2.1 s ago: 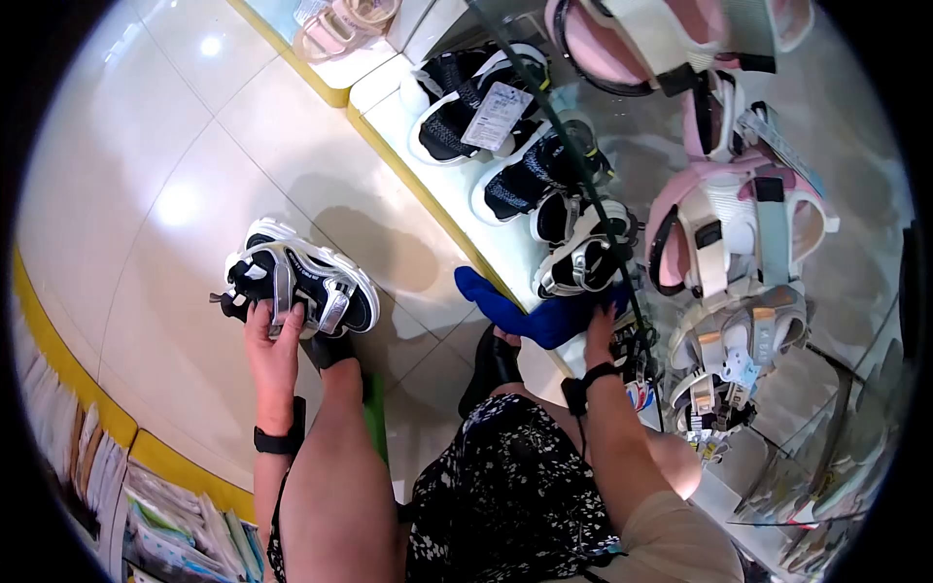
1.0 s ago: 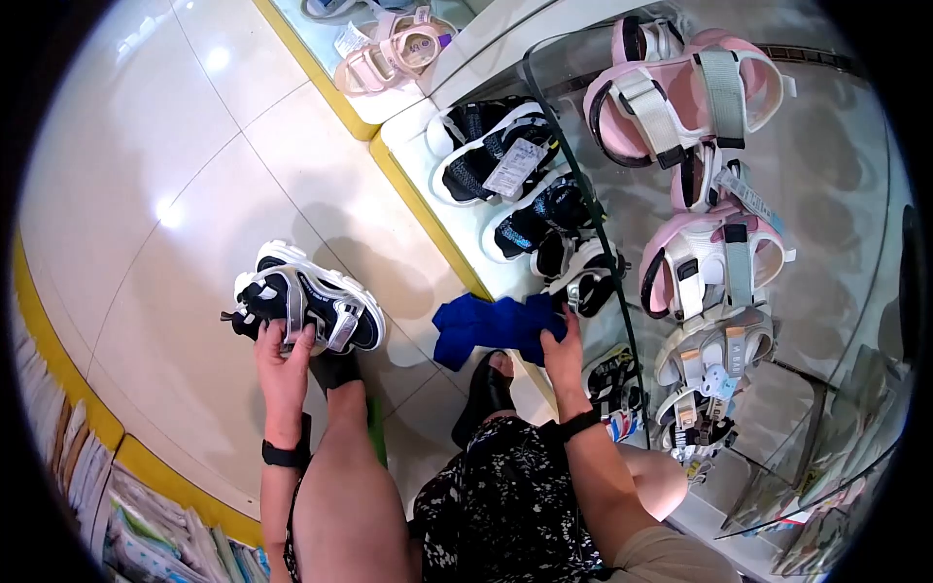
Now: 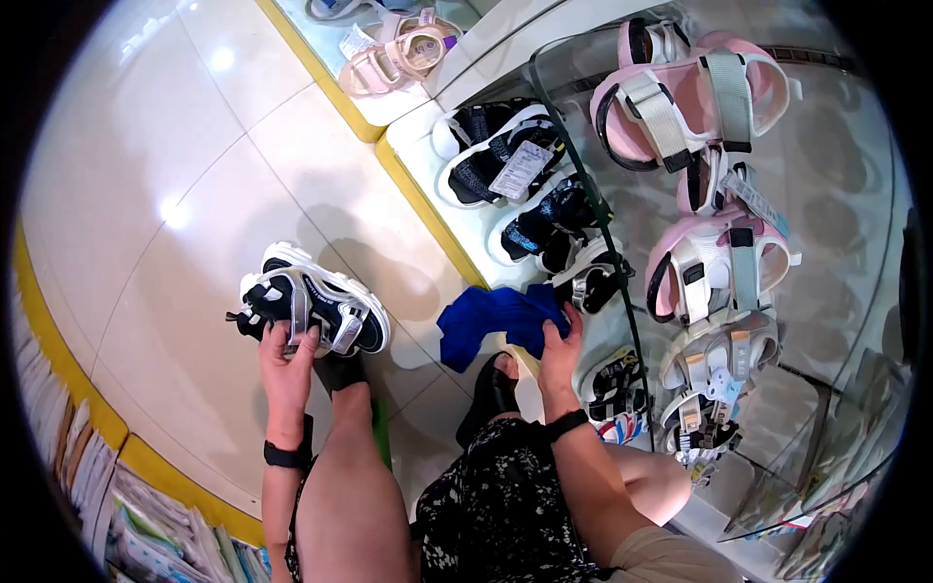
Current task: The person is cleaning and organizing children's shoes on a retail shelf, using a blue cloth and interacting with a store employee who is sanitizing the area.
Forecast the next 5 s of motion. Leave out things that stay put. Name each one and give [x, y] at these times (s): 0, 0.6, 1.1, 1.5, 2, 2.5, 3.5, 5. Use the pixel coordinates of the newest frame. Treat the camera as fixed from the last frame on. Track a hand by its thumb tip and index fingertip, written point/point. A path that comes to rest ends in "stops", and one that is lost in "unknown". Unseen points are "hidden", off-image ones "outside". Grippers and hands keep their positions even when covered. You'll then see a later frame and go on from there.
blue cloth: [500, 319] [520, 386] [606, 503] [592, 449] [601, 452] [567, 464] [605, 496] [599, 469]
pair of black and white sandals with silver straps: [311, 305] [316, 317] outside [555, 428] [606, 402] [570, 423] [599, 448] [607, 424]
left hand: [312, 330]/[306, 332] [317, 348]/[306, 351] outside [579, 423]/[550, 410] [603, 411]/[597, 407] [572, 442]/[567, 431] [605, 478]/[598, 468] [605, 438]/[600, 429]
right hand: [549, 321]/[569, 303] [553, 409]/[550, 387] [620, 500]/[626, 493] [592, 453]/[599, 442] [588, 492]/[620, 459] [580, 402]/[594, 383] [601, 314]/[600, 308] [621, 496]/[619, 449]

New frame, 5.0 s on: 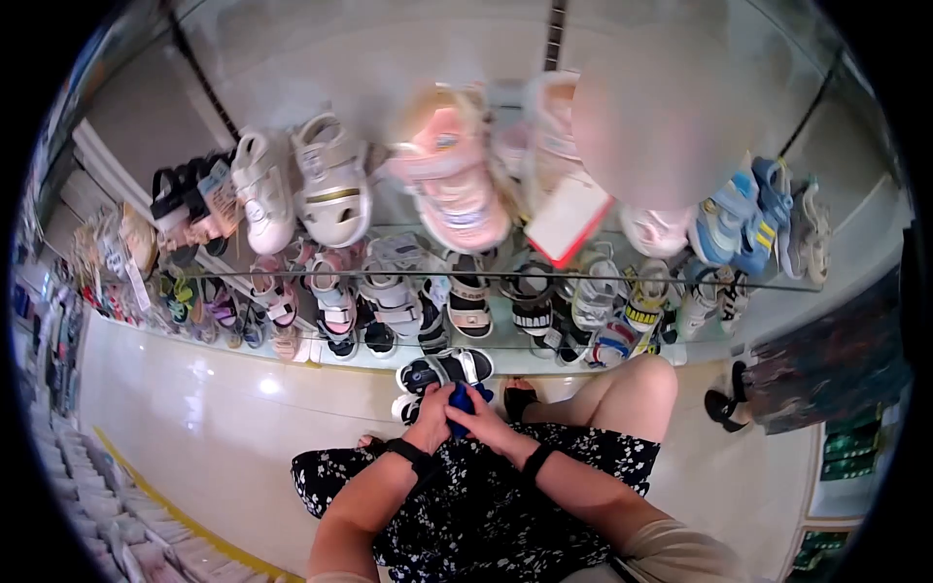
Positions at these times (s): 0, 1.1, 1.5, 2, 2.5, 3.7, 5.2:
blue cloth: [462, 404] [551, 401] [573, 401] [618, 401] [617, 392] [606, 387] [614, 388]
pair of black and white sandals with silver straps: [442, 376] [516, 373] [521, 353] [549, 328] [528, 339] [527, 329] [564, 328]
left hand: [451, 384]/[450, 382] [498, 380]/[481, 371] [489, 373]/[488, 363] [510, 324]/[508, 309] [497, 331]/[495, 323] [494, 332]/[485, 319] [521, 333]/[511, 314]
right hand: [447, 408]/[458, 382] [558, 399]/[561, 388] [577, 415]/[571, 393] [616, 420]/[609, 396] [612, 417]/[607, 393] [606, 409]/[600, 386] [614, 407]/[609, 386]

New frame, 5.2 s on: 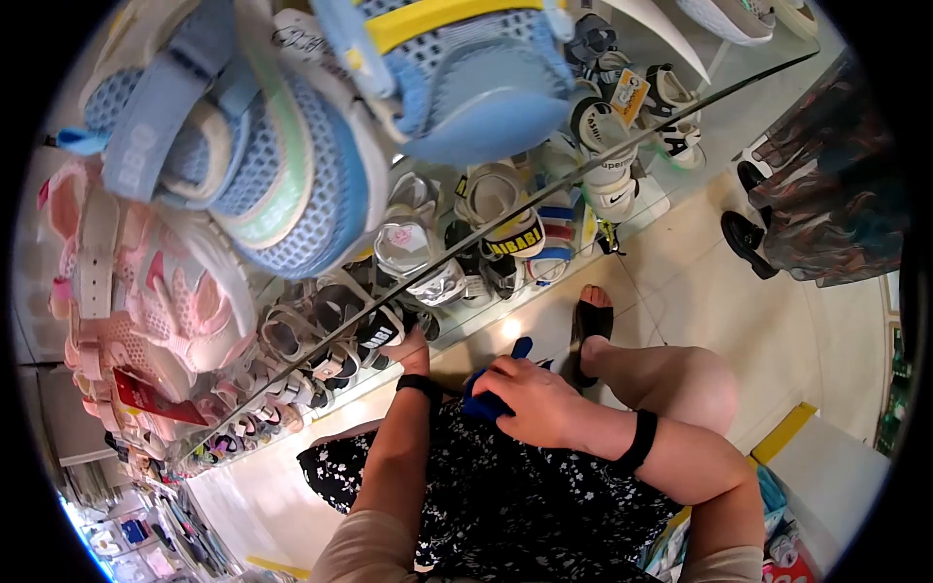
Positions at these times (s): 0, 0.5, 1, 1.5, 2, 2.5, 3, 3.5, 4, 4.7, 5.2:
blue cloth: [496, 391] [534, 367] [541, 366] [546, 388] [506, 341] [491, 284] [486, 278] [480, 273] [523, 357] [505, 325] [555, 353]
black and yellow shoe with white tag: hidden hidden [490, 280] [499, 379] [474, 419] [487, 407] [499, 394] [499, 405] [491, 406] [482, 395] [479, 398]
black shoe with white sole: hidden hidden hidden [475, 331] [430, 384] [443, 374] [459, 365] [452, 373] [443, 373] [429, 374] [426, 380]
left hand: [419, 318]/[395, 307] [507, 266]/[486, 241] [493, 265]/[486, 259] [475, 341]/[483, 348] [430, 393]/[450, 399] [439, 392]/[456, 395] [468, 391]/[476, 382] [446, 387]/[468, 391] [439, 387]/[459, 390] [439, 385]/[451, 381] [435, 386]/[449, 384]
right hand: [504, 418]/[483, 393] [529, 412]/[508, 382] [532, 407]/[515, 379] [563, 396]/[555, 372] [495, 315]/[494, 291] [494, 327]/[481, 316] [468, 265]/[459, 253] [493, 299]/[481, 287] [526, 358]/[520, 348] [530, 323]/[525, 317] [565, 316]/[546, 311]

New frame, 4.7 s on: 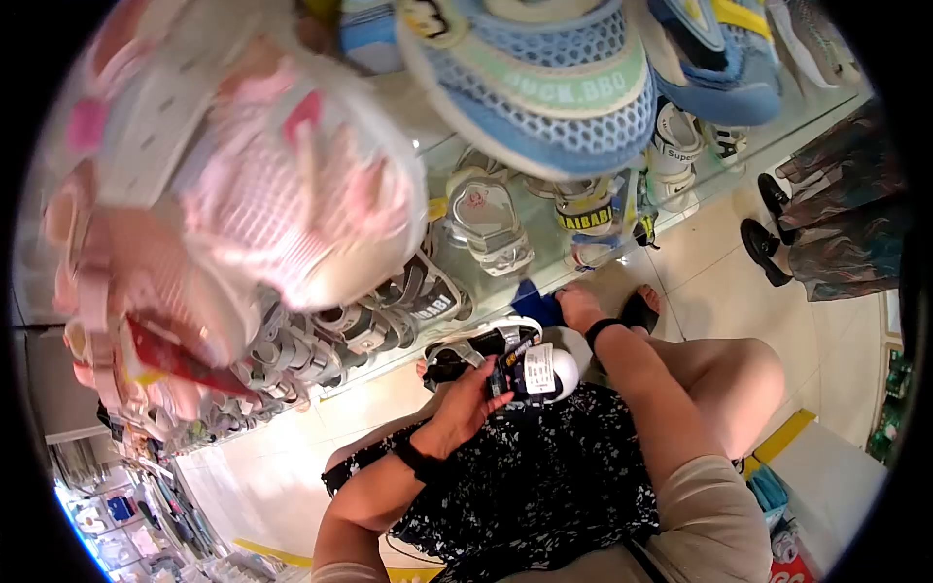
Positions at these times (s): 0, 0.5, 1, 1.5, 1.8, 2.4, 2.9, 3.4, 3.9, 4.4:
blue cloth: [541, 308] [617, 330] [590, 348] [556, 378] [570, 370] [557, 371] [511, 376] [532, 372] [541, 364] [513, 323]
black and yellow shoe with white tag: [534, 373] [529, 377] [520, 393] [536, 420] [494, 423] [440, 416] [424, 429] [441, 404] [402, 414] [403, 419]
black shoe with white sole: [478, 350] [474, 357] [486, 353] [485, 338] [531, 318] [517, 318] [470, 332] [498, 322] [507, 317] [487, 299]
left hand: [490, 362]/[500, 358] [485, 363]/[498, 362] [483, 360]/[504, 358] [519, 374]/[512, 354] [493, 413]/[496, 383] [449, 417]/[448, 402] [421, 419]/[425, 403] [417, 387]/[423, 376] [410, 414]/[410, 401] [412, 418]/[411, 408]
right hand: [566, 307]/[561, 301] [632, 294]/[612, 288] [580, 342]/[552, 316] [554, 371]/[539, 357] [573, 360]/[563, 339] [552, 362]/[544, 338] [502, 368]/[497, 344] [527, 367]/[524, 343] [533, 355]/[529, 334] [502, 306]/[498, 280]

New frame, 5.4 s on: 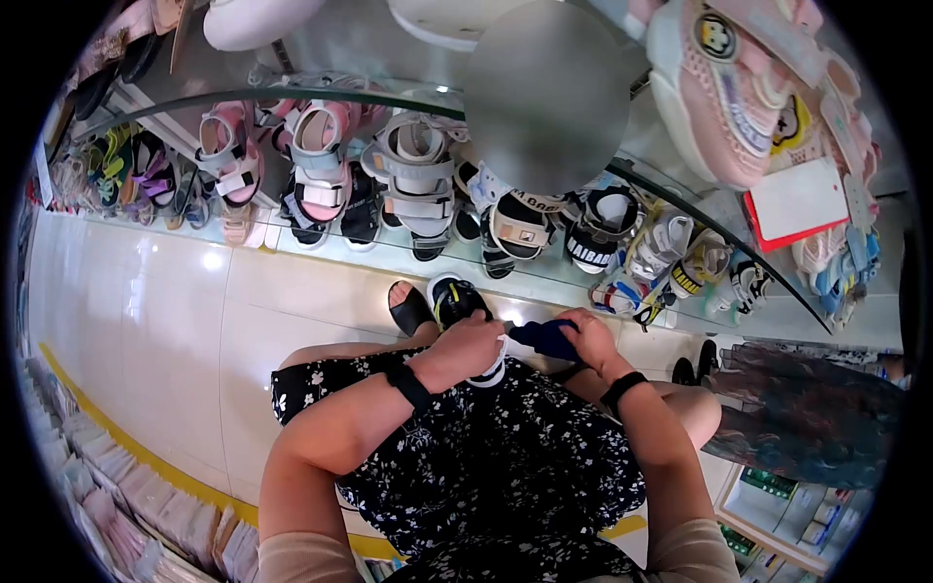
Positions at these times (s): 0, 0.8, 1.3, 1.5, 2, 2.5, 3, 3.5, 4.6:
blue cloth: [547, 338] [564, 330] [570, 350] [605, 349] [594, 339] [611, 347] [601, 377] [564, 369] [581, 359]
black and yellow shoe with white tag: [468, 328] [519, 323] [544, 354] [585, 353] [582, 356] [598, 364] [575, 377] [527, 362] [546, 353]
black and grey sandal: hidden hidden hidden hidden hidden [691, 314] [682, 333] [601, 288] hidden
left hand: [497, 345]/[502, 333] [542, 366]/[561, 336] [559, 369]/[559, 347] [591, 371]/[595, 348] [587, 362]/[580, 342] [604, 371]/[600, 352] [591, 398]/[591, 373] [547, 398]/[556, 367] [568, 391]/[567, 354]
right hand: [563, 330]/[560, 320] [564, 375]/[567, 345] [674, 358]/[671, 360] [683, 341]/[679, 342] [676, 297]/[684, 285] [691, 311]/[689, 308] [698, 359]/[697, 353] [619, 310]/[619, 302] [558, 279]/[558, 272]

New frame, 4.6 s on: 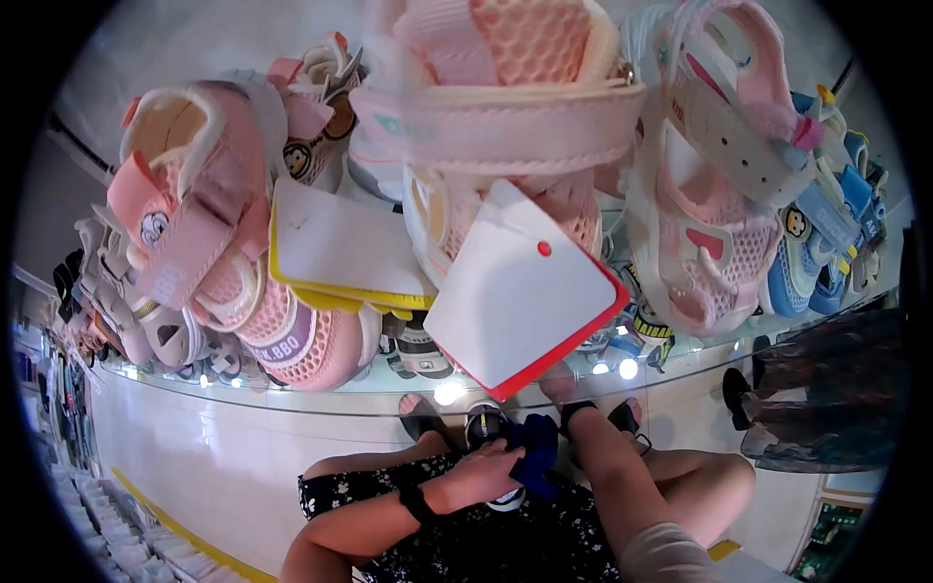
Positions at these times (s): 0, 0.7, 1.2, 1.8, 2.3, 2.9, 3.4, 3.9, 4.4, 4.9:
blue cloth: [535, 452] [530, 452] [538, 470] [551, 462] [544, 457] [540, 457] [545, 453] [566, 450] [582, 446] [579, 441]
black and yellow shoe with white tag: [494, 455] [493, 456] [510, 487] [512, 473] [503, 455] [502, 452] [507, 452] [532, 454] [549, 449] [552, 447]
white sandal with blue and red straps: hidden hidden hidden hidden hidden hidden hidden [618, 353] [611, 370] [651, 352]
left hand: [519, 487]/[522, 449] [517, 481]/[520, 447] [528, 482]/[531, 460] [531, 484]/[533, 448] [526, 488]/[532, 453] [523, 488]/[532, 453] [528, 485]/[536, 451] [550, 482]/[556, 448] [561, 477]/[571, 445] [567, 470]/[572, 441]
right hand: [533, 362]/[534, 354] [556, 366]/[569, 347] [572, 383]/[586, 364] [541, 351]/[561, 327] [519, 351]/[529, 335] [533, 349]/[536, 334] [535, 353]/[539, 326] [626, 358]/[643, 345] [638, 358]/[640, 357] [633, 317]/[644, 307]

